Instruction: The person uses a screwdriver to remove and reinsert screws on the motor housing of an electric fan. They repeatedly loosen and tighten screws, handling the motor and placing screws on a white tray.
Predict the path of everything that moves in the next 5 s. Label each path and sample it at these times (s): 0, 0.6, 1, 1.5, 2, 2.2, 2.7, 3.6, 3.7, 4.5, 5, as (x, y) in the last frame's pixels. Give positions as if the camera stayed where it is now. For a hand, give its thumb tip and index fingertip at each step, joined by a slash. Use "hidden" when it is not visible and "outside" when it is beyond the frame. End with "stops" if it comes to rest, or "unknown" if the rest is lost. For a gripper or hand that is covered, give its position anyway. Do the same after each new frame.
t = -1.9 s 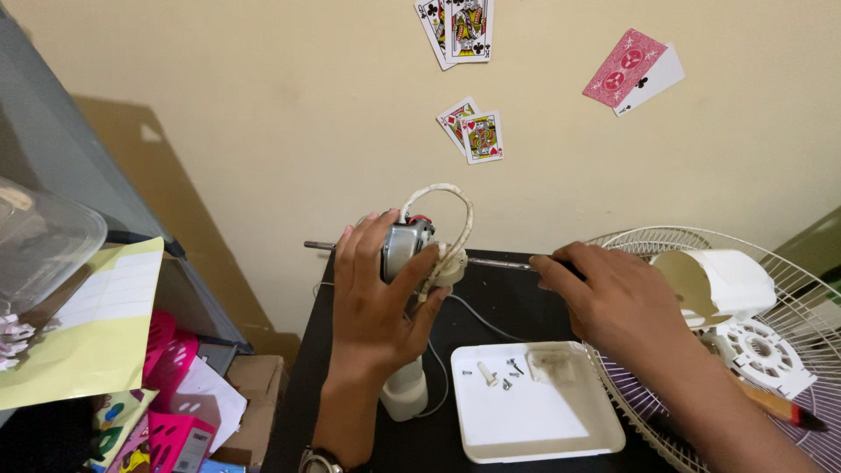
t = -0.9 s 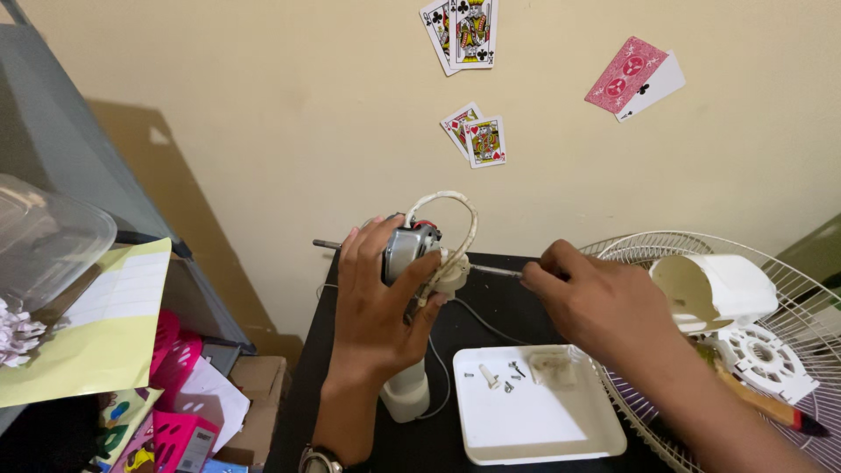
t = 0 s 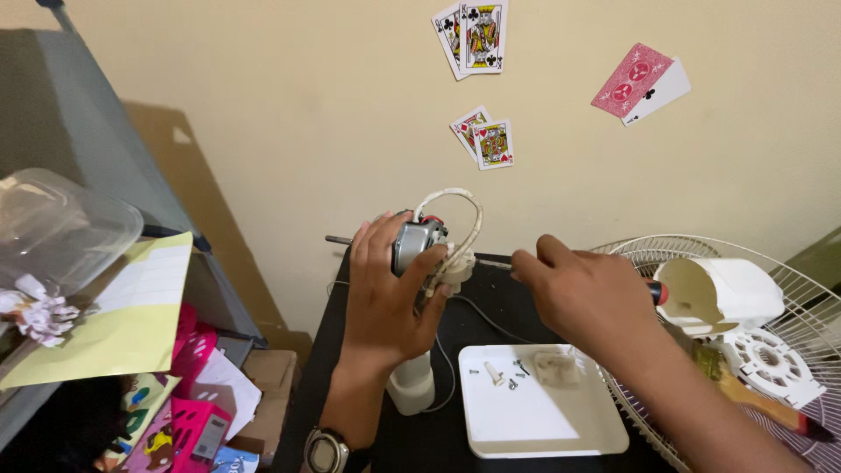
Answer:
screwdriver with red and black handle: (568, 277) (561, 275) (563, 274) (571, 271) (559, 276) (560, 281) (561, 289) (515, 368) (512, 362) (512, 352) (519, 349)
metal fan motor on white plastic stand: (422, 252) (414, 252) (417, 252) (418, 253) (416, 251) (417, 252) (416, 252) (402, 260) (399, 261) (410, 263) (414, 265)
left hand: (449, 287)/(441, 249) (455, 282)/(436, 251) (452, 285)/(437, 252) (453, 289)/(436, 250) (452, 288)/(439, 250) (448, 289)/(435, 252) (447, 289)/(437, 254) (379, 293)/(385, 252) (375, 290)/(382, 253) (431, 294)/(392, 255) (437, 296)/(409, 243)
right hand: (530, 280)/(532, 264) (529, 287)/(518, 263) (537, 276)/(518, 273) (518, 282)/(510, 262) (514, 269)/(501, 267) (500, 279)/(505, 271) (496, 279)/(496, 276) (495, 332)/(481, 342) (491, 329)/(476, 335) (498, 347)/(494, 346) (514, 354)/(497, 309)

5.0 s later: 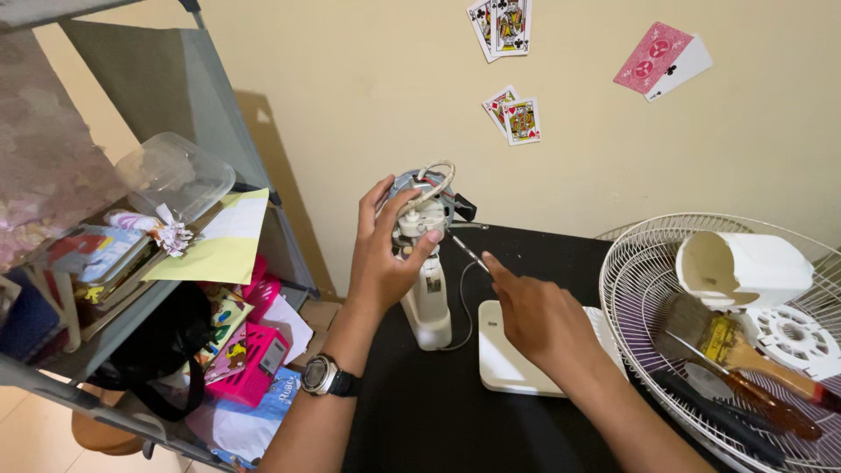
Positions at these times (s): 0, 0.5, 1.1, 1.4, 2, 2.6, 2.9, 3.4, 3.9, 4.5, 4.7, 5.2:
screwdriver with red and black handle: (506, 286) (509, 281) (543, 264) (544, 256) (548, 249) (540, 242) (551, 226) (551, 242) (545, 241) (549, 241) (550, 240) (549, 247)
left hand: (437, 235)/(416, 189) (438, 234)/(417, 189) (448, 230)/(419, 176) (449, 225)/(422, 163) (450, 229)/(417, 160) (453, 227)/(413, 159) (454, 226)/(411, 159) (454, 226)/(415, 163) (454, 229)/(415, 160) stops
right hand: (500, 290)/(490, 253) (500, 281)/(489, 248) (533, 268)/(525, 239) (534, 261)/(531, 237) (533, 260)/(523, 234) (504, 242)/(511, 248) (536, 240)/(525, 218) (534, 250)/(520, 236) (501, 240)/(506, 230) (509, 238)/(509, 234) (497, 232)/(506, 236) (494, 233)/(505, 244)

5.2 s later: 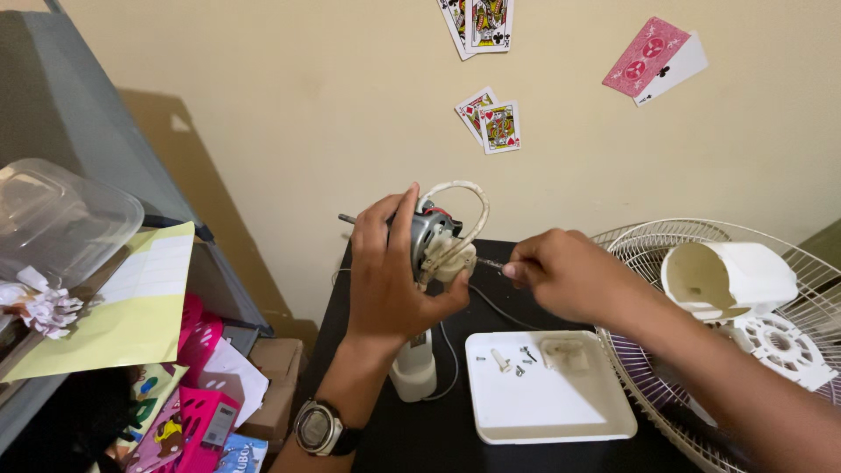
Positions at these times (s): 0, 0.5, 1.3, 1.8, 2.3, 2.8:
screwdriver with red and black handle: (570, 285) (574, 278) (578, 275) (578, 276) (576, 273) (575, 267)
right hand: (505, 270)/(516, 281) (532, 284)/(520, 251) (533, 289)/(526, 272) (525, 282)/(515, 272) (518, 276)/(511, 269) (515, 270)/(520, 270)

